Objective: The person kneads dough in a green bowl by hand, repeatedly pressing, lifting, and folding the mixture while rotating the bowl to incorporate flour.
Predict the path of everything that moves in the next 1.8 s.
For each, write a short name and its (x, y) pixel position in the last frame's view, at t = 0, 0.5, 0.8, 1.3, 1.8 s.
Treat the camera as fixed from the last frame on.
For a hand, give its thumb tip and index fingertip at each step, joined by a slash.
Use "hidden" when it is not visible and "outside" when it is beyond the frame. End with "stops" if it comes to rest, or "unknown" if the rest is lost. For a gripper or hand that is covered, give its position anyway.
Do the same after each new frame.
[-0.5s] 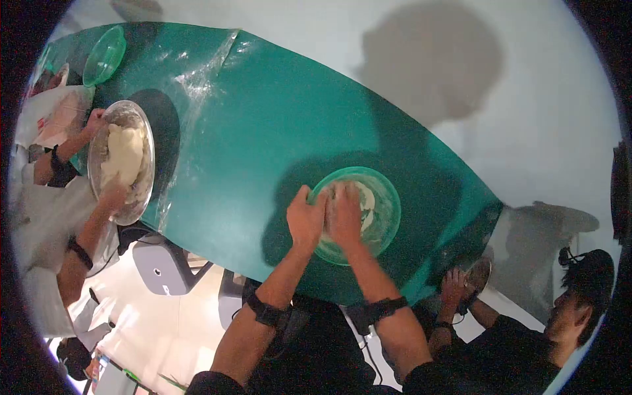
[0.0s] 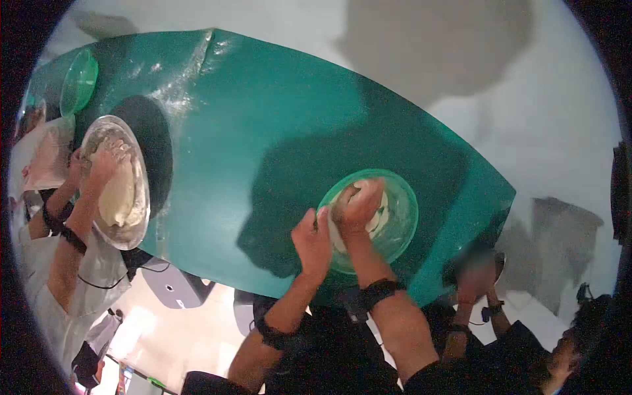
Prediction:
left hand: (322, 207)/(316, 223) (324, 210)/(317, 227) (320, 210)/(316, 227) (317, 219)/(315, 233) (349, 189)/(331, 198)
right hand: (354, 185)/(358, 182) (345, 228)/(351, 222) (330, 218)/(339, 207) (347, 192)/(355, 189) (340, 242)/(344, 223)

